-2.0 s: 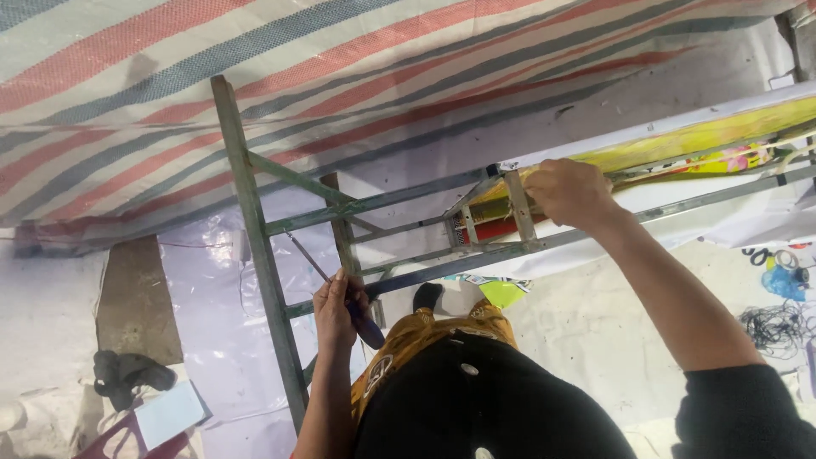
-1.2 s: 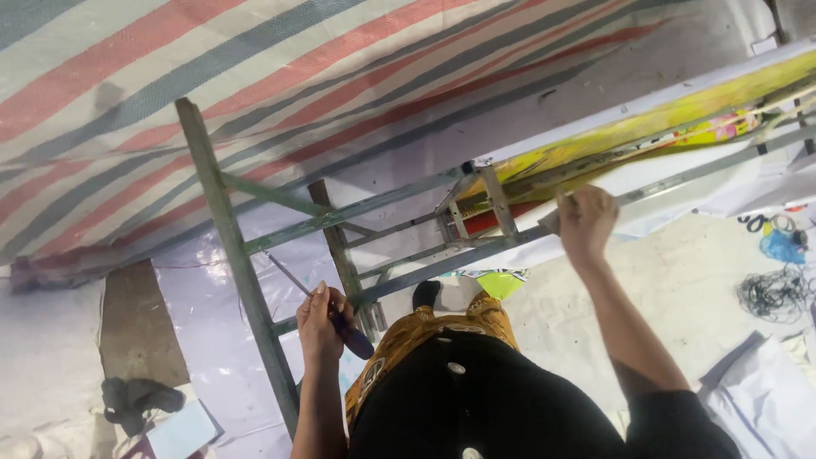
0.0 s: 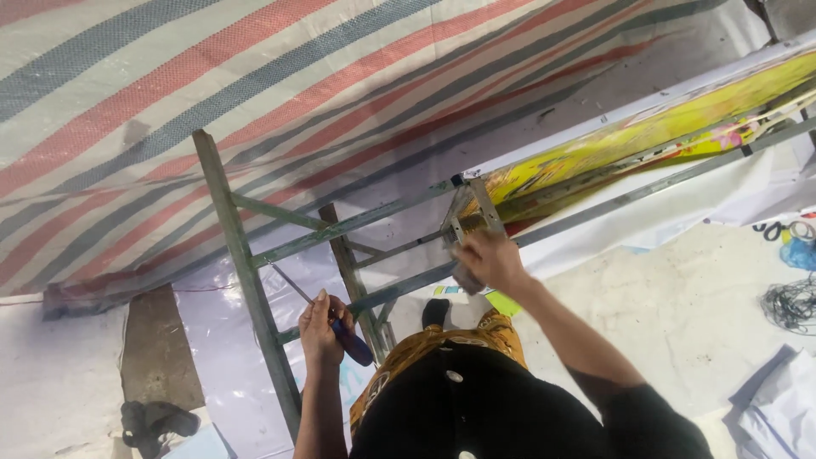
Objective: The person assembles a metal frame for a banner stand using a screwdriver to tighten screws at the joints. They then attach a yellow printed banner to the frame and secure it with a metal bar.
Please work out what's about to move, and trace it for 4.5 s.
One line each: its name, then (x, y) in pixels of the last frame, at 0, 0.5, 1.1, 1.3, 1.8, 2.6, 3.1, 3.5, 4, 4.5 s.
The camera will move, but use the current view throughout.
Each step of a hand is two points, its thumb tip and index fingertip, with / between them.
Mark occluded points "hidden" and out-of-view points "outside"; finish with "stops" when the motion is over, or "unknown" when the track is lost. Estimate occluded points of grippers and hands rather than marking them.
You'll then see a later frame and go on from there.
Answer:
worn gray-tan sanding sheet: (468, 274) (473, 197) (445, 169) (439, 184) (390, 197) (371, 205) (391, 269) (521, 236) (503, 259) (485, 276)
right hand: (454, 248)/(466, 253) (469, 209)/(476, 201) (440, 167)/(461, 178) (433, 172)/(443, 186) (392, 212)/(382, 209) (380, 220)/(364, 213) (397, 275)/(386, 264) (484, 252)/(478, 241) (521, 244)/(518, 238) (497, 264)/(492, 261)

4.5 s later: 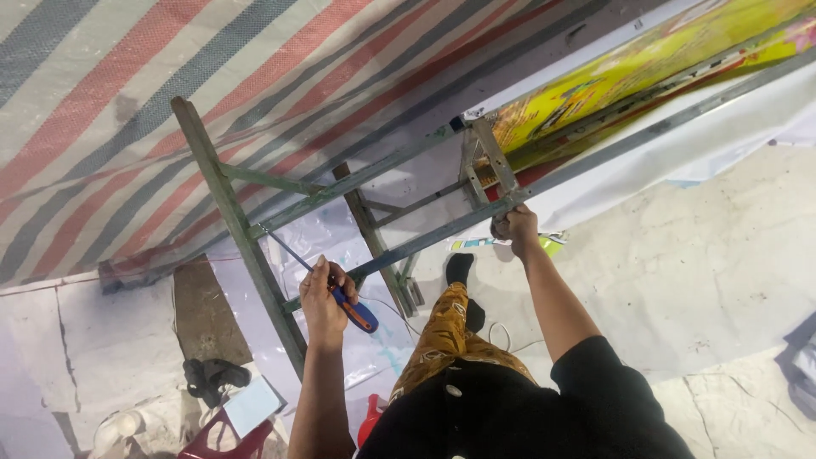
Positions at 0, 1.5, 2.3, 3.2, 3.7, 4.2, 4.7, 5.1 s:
screwdriver with blue and orange handle: (331, 288) (241, 341) (295, 364) (301, 365) (308, 361) (299, 370) (312, 369) (337, 365)
worn gray-tan sanding sheet: (502, 227) (480, 197) (317, 335) (339, 262) (294, 335) (239, 263) (245, 271) (178, 108)
left hand: (321, 255)/(339, 278) (250, 321)/(260, 340) (290, 352)/(307, 359) (301, 355)/(317, 360) (311, 354)/(323, 357) (301, 359)/(318, 373) (330, 353)/(331, 365) (339, 391)/(315, 392)
right hand: (514, 213)/(509, 210) (493, 199)/(475, 193) (333, 357)/(308, 355) (351, 280)/(342, 276) (319, 344)/(313, 348) (252, 281)/(234, 272) (258, 274)/(239, 277) (185, 132)/(178, 125)

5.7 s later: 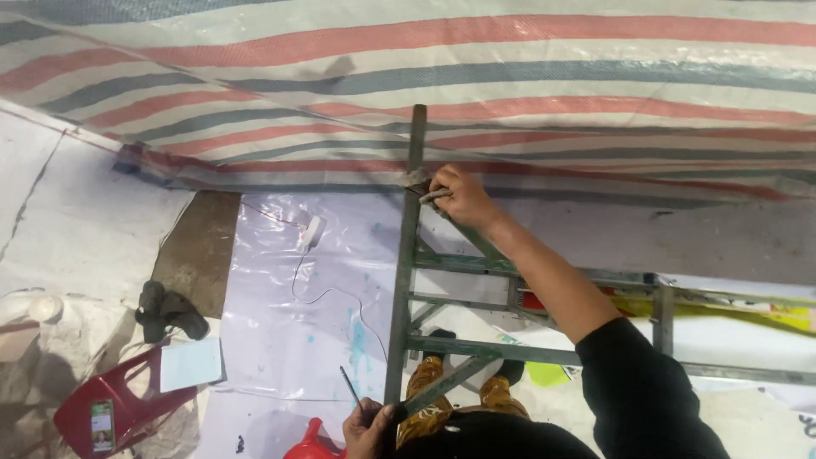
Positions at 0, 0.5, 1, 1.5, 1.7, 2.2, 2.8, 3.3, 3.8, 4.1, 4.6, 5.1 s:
worn gray-tan sanding sheet: (422, 186) (492, 253) (417, 249) (481, 258) (478, 238) (426, 190) (530, 260) (593, 269) (497, 258) (586, 267) (528, 264) (427, 336)
left hand: (392, 407)/(380, 420) (383, 404)/(378, 421) (383, 405)/(375, 422) (382, 402)/(376, 419) (383, 405)/(377, 420) (383, 409)/(375, 425) (376, 402)/(373, 416) (379, 401)/(375, 420) (378, 405)/(366, 426) (379, 405)/(375, 419) (388, 399)/(382, 414) (394, 396)/(388, 410)
right hand: (440, 199)/(435, 195) (508, 263)/(505, 264) (410, 249)/(417, 238) (509, 279)/(495, 277) (479, 259)/(480, 245) (423, 204)/(420, 203) (538, 250)/(538, 265) (588, 259)/(594, 274) (522, 287)/(500, 268) (629, 303)/(591, 267) (536, 281)/(529, 271) (457, 350)/(436, 347)

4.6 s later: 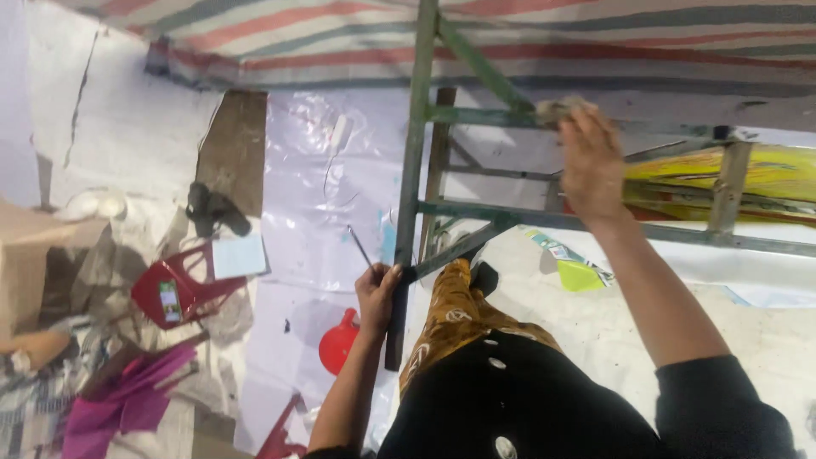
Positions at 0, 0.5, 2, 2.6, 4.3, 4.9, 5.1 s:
screwdriver with blue and orange handle: (372, 269) (378, 271) (375, 264) (360, 260) (477, 285) (701, 334) (776, 339)
worn gray-tan sanding sheet: (558, 113) (440, 191) (428, 208) (433, 323) (552, 398) (710, 435) (687, 449)
left hand: (397, 266)/(393, 280) (403, 262)/(398, 276) (395, 261)/(392, 272) (373, 254)/(376, 268) (491, 272)/(481, 280) (706, 347)/(699, 353) (787, 352)/(776, 355)
right hand: (566, 136)/(558, 121) (468, 215)/(446, 210) (435, 201)/(431, 192) (393, 344)/(385, 332) outside outside outside

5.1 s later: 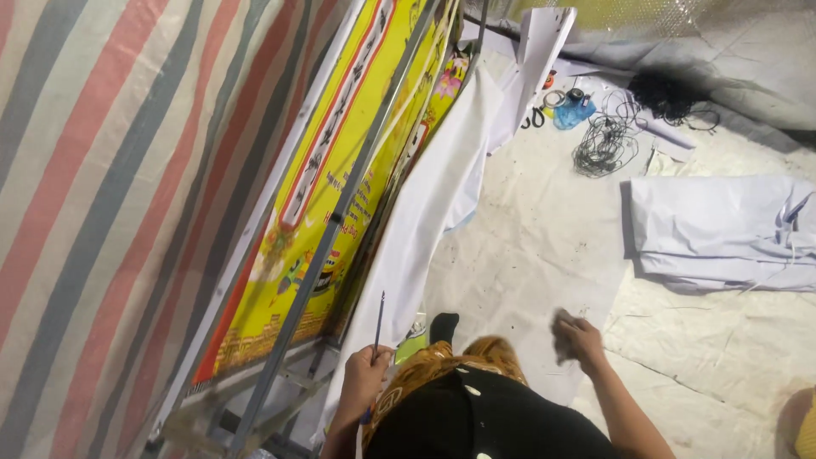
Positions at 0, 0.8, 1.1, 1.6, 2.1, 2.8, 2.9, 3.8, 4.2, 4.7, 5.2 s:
screwdriver with blue and orange handle: (374, 361) (499, 228) (512, 212) (534, 134) (542, 144) (538, 145) (536, 151) (526, 136) (539, 36) (535, 21) outside
worn gray-tan sanding sheet: (564, 335) (656, 247) (670, 199) (643, 119) (598, 101) (569, 109) stops
dark brown sandpaper piece: hidden hidden hidden hidden hidden (541, 59) (541, 59) (542, 65) (560, 51) outside outside
left hand: (387, 354)/(393, 356) (512, 220)/(515, 221) (527, 208)/(526, 208) (545, 130)/(547, 131) (550, 140)/(551, 142) (551, 145)/(555, 145) (550, 152)/(555, 150) (540, 134)/(542, 135) (547, 40)/(552, 31) (551, 12)/(550, 11) outside
right hand: (560, 322)/(563, 321) (660, 227)/(666, 228) (677, 183)/(681, 175) (655, 100)/(651, 102) (590, 75)/(601, 91) (509, 74)/(502, 71) (519, 80)/(513, 76) (550, 81)/(551, 78) (568, 66)/(564, 68) (584, 19)/(567, 23) outside

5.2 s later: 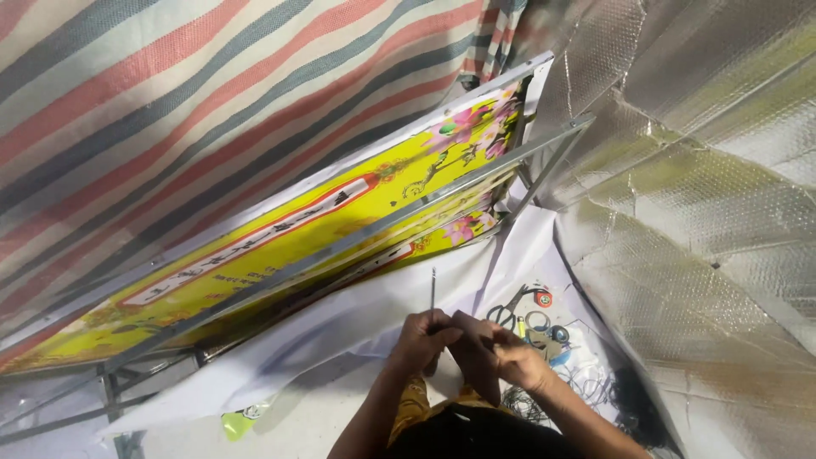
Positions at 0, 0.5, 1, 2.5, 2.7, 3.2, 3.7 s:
screwdriver with blue and orange handle: (431, 325) (335, 278) (284, 272) (271, 282) (269, 282) (263, 284) (262, 275)
dark brown sandpaper piece: (476, 354) (497, 276) (484, 171) (591, 134) (597, 127) (562, 169) (585, 144)
left hand: (460, 331)/(455, 334) (351, 276)/(357, 268) (289, 251)/(294, 248) (290, 266)/(292, 262) (287, 266)/(291, 262) (284, 272)/(287, 270) (289, 267)/(291, 266)
right hand: (495, 357)/(475, 333) (484, 270)/(495, 276) (483, 171)/(474, 159) (595, 129)/(590, 143) (598, 128)/(601, 137) (556, 171)/(554, 170) (577, 152)/(579, 148)

